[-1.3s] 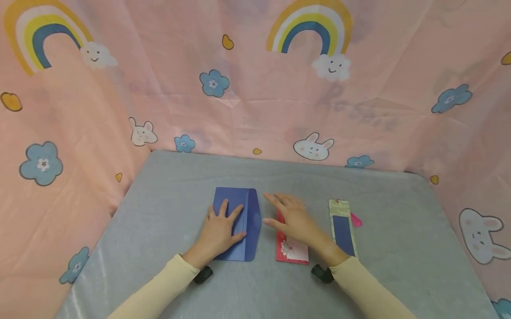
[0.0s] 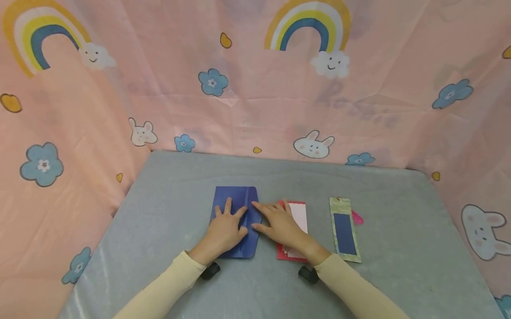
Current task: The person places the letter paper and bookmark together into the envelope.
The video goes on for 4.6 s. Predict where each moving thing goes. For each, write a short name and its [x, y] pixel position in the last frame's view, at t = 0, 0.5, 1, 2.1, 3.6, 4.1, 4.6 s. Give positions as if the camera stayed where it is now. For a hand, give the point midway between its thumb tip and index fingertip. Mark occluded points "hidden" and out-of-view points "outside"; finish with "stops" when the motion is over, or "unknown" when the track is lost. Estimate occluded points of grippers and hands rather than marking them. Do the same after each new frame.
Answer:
right hand: [260, 213] [257, 212] [253, 210] [256, 211] [275, 206] [300, 205] [312, 208]

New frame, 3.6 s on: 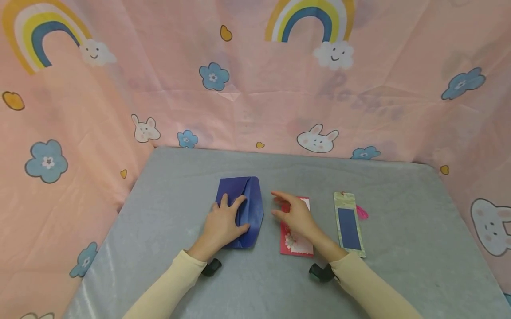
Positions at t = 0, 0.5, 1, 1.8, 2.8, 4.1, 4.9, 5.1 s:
right hand: [278, 201] [304, 201] [315, 204] [316, 212] [310, 218] [309, 216] [307, 209] [305, 208]

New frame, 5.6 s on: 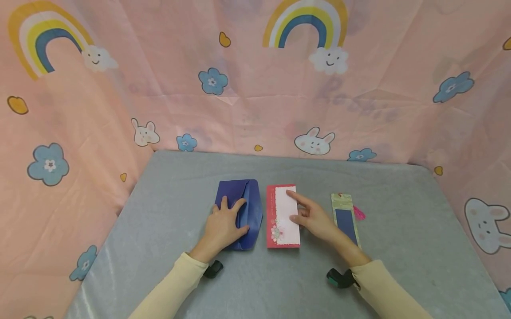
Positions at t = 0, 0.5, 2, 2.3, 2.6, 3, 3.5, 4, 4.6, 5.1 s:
red and white letter paper: [283, 216] [267, 214] [255, 214] [253, 212] stops
right hand: [294, 203] [278, 201] [268, 203] [266, 203] [266, 201] stops

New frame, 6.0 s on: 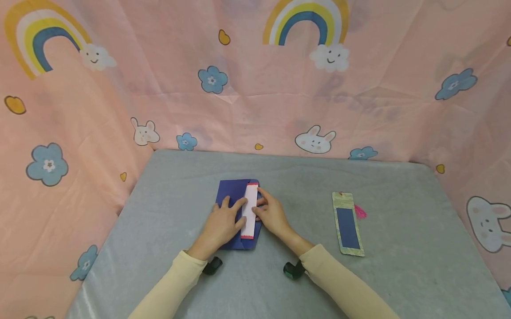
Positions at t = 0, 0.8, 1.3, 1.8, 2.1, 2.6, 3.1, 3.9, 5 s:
right hand: [262, 197] [261, 197] [260, 197] [258, 196] [256, 196] [255, 198] [254, 199] [257, 198] [281, 197]

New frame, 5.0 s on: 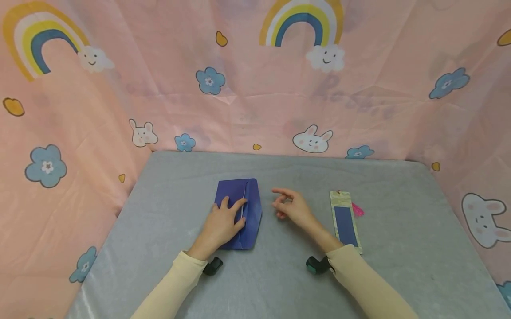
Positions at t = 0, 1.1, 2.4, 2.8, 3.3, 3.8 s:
right hand: [279, 197] [348, 200] [351, 212] stops

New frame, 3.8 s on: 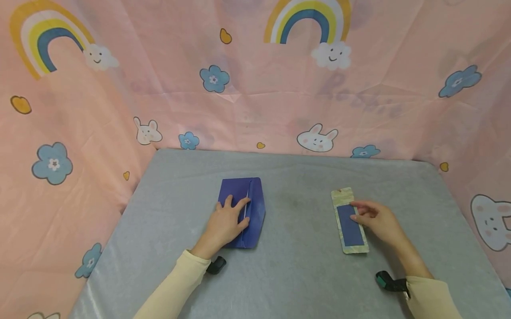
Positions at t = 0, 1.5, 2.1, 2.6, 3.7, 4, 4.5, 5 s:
green and blue bookmark with pink tassel: [350, 221] [321, 212] [299, 216] [279, 224] [266, 232] [268, 230] [269, 227] [265, 222]
right hand: [357, 208] [331, 200] [309, 206] [290, 213] [275, 220] [278, 218] [280, 217] [276, 212]

